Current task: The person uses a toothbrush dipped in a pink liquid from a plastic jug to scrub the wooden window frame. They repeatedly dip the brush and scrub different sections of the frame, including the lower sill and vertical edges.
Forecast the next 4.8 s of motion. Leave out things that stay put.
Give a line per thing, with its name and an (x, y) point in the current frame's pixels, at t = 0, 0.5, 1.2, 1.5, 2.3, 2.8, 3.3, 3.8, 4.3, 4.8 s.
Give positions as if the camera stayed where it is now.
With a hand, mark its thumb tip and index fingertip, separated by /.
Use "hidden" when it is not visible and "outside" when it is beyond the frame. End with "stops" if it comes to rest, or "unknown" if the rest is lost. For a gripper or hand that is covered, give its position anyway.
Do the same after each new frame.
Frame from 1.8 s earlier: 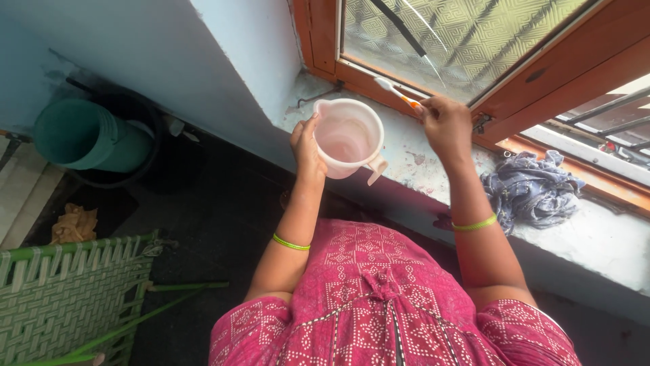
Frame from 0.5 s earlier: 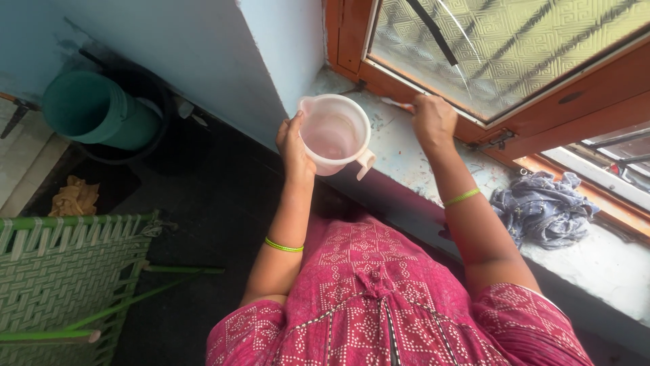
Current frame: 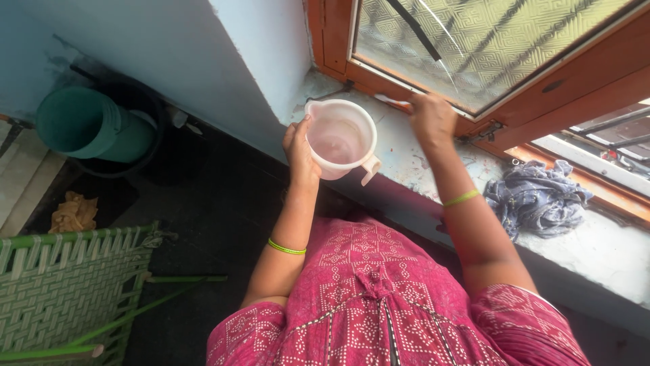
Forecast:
translucent pale pink plastic jug: (340, 137) (349, 137) (380, 148) (375, 141) (376, 135) (413, 148) (412, 148) (407, 158) (411, 165) (416, 160)
orange and white toothbrush: (398, 103) (401, 103) (373, 161) (437, 115) (451, 112) (410, 164) (494, 127) (487, 146) (498, 147) (472, 149)
left hand: (305, 114)/(307, 124) (316, 112)/(316, 122) (363, 124)/(364, 122) (345, 111)/(344, 118) (345, 107)/(343, 119) (396, 121)/(399, 119) (388, 114)/(386, 121) (384, 126)/(380, 134) (390, 128)/(389, 137) (396, 125)/(393, 134)
right hand: (417, 108)/(412, 104) (416, 106)/(414, 104) (391, 159)/(384, 158) (457, 133)/(458, 125) (462, 121)/(465, 116) (424, 169)/(421, 167) (506, 144)/(510, 142) (497, 169)/(496, 155) (513, 163)/(514, 149) (481, 171)/(482, 160)

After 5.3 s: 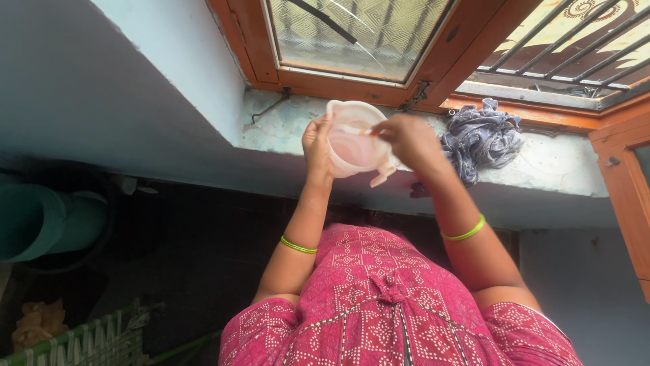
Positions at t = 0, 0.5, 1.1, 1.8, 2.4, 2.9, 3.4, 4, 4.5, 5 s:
translucent pale pink plastic jug: (356, 139) (327, 139) (319, 137) (321, 133) (335, 127) (344, 131) (355, 134) (382, 139) (380, 137) (371, 135)
orange and white toothbrush: (362, 131) (382, 93) (369, 93) (375, 110) (394, 114) (403, 108) (414, 120) (396, 149) (428, 118) (445, 98)
left hand: (327, 113)/(330, 117) (290, 128)/(294, 133) (283, 125)/(286, 134) (284, 121)/(288, 128) (301, 112)/(302, 118) (313, 112)/(312, 119) (324, 111)/(321, 121) (357, 110)/(357, 115) (352, 109)/(354, 113) (341, 113)/(341, 120)
right hand: (382, 137)/(377, 133) (396, 99)/(393, 90) (384, 96)/(379, 89) (387, 110)/(384, 104) (408, 115)/(408, 109) (421, 112)/(422, 112) (432, 125)/(433, 123) (414, 160)/(410, 154) (452, 124)/(453, 120) (463, 98)/(456, 88)

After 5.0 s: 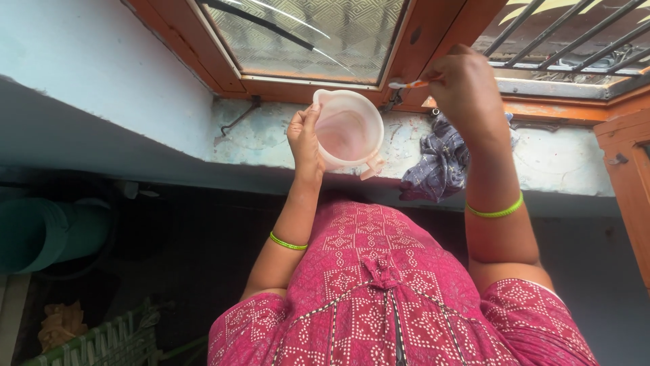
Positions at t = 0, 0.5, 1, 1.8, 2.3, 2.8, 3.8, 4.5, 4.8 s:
translucent pale pink plastic jug: (347, 128) (343, 131) (338, 129) (337, 132) (358, 137) (363, 136) (344, 149) (340, 151) (340, 153)
orange and white toothbrush: (415, 84) (385, 102) (380, 100) (380, 107) (362, 152) (431, 119) (393, 136) stops
left hand: (314, 108)/(315, 114) (308, 110)/(310, 117) (303, 108)/(303, 118) (303, 111)/(303, 121) (337, 114)/(339, 114) (328, 112)/(326, 121) (310, 128)/(307, 138) stops
right hand: (434, 83)/(426, 73) (398, 84)/(394, 84) (393, 94)/(392, 90) (390, 95)/(379, 92) (367, 147)/(367, 143) (450, 133)/(446, 124) (390, 147)/(380, 148) (388, 144)/(374, 143) (390, 140)/(375, 139)

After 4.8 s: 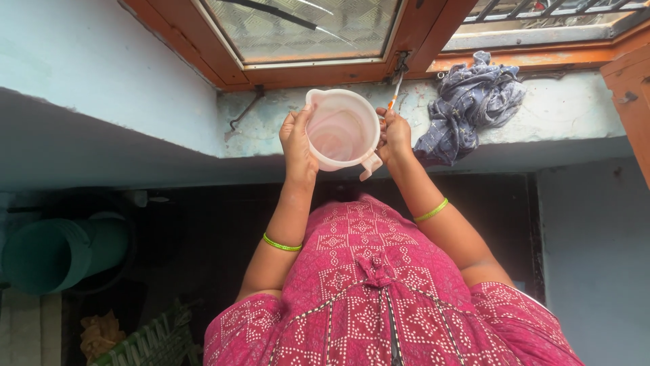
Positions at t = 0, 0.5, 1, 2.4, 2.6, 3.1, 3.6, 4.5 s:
translucent pale pink plastic jug: (342, 128) (339, 130) (358, 127) (354, 110) (357, 111) (358, 101) (359, 97) (380, 87)
orange and white toothbrush: (393, 101) (393, 106) (353, 145) (430, 11) (431, 21) (429, 38) (431, 26) (378, 104)
left hand: (307, 106)/(305, 119) (304, 110)/(304, 118) (337, 101)/(340, 98) (321, 84)/(320, 93) (324, 84)/(322, 93) (322, 72)/(319, 85) (321, 72)/(319, 84) (362, 68)/(360, 53)
right hand: (391, 109)/(376, 110) (392, 116)/(378, 119) (368, 150)/(361, 145) (460, 37)/(451, 24) (460, 33)/(451, 27) (457, 33)/(448, 33) (454, 18)/(448, 15) (390, 97)/(384, 98)

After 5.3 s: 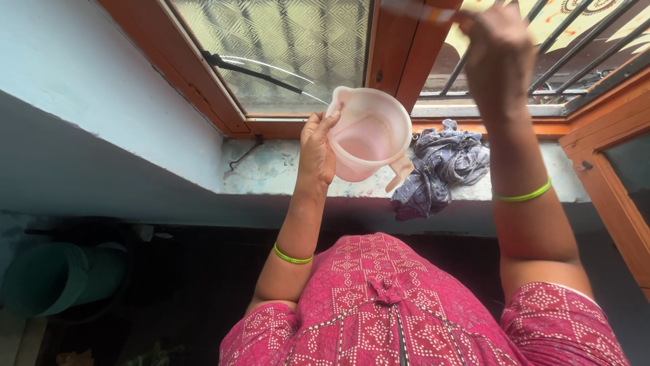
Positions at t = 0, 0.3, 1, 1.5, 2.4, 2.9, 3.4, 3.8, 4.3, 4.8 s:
translucent pale pink plastic jug: (369, 132) (373, 133) (387, 131) (398, 133) (401, 103) (397, 99) (407, 74) (414, 71) (428, 74) (451, 83)
orange and white toothbrush: (432, 13) (412, 62) (473, 4) (467, 21) hidden hidden outside outside outside outside
left hand: (334, 113)/(333, 112) (340, 114)/(338, 111) (353, 114)/(353, 105) (362, 118)/(361, 114) (351, 94)/(355, 86) (346, 87)/(353, 83) (351, 60)/(360, 55) (354, 55)/(365, 52) (367, 51)/(379, 50) (395, 57)/(406, 57)
right hand: (474, 33)/(461, 22) (441, 50)/(437, 49) (503, 19)/(492, 15) (501, 31)/(487, 29) outside outside outside outside outside outside

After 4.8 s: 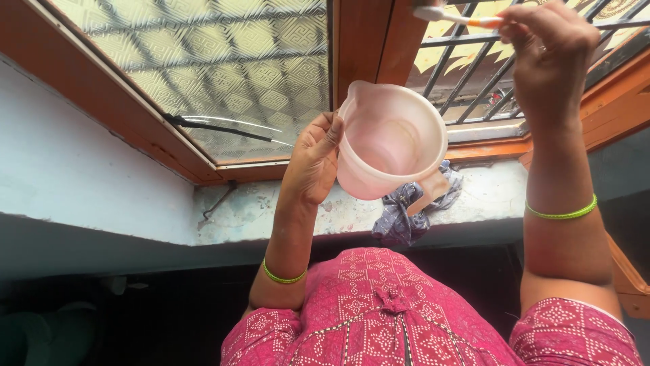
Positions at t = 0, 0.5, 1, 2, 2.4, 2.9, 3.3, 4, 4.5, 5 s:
translucent pale pink plastic jug: (390, 138) (399, 130) (372, 83) (367, 99) (370, 101) (371, 103) (357, 103) (376, 117) (371, 119) (372, 121)
orange and white toothbrush: (469, 20) (394, 150) (405, 100) outside outside (378, 100) (417, 53) outside outside (385, 131)
left hand: (334, 121)/(346, 117) (364, 131)/(368, 111) (293, 79)/(316, 65) (293, 87)/(306, 79) (297, 88)/(307, 78) (308, 99)/(319, 77) (287, 94)/(302, 80) (307, 98)/(325, 89) (301, 102)/(318, 92) (337, 117)/(336, 96)
right hand: (501, 38)/(489, 31) (415, 134)/(404, 138) outside outside outside (419, 78)/(402, 86) outside outside outside/(498, 11) (413, 120)/(399, 121)

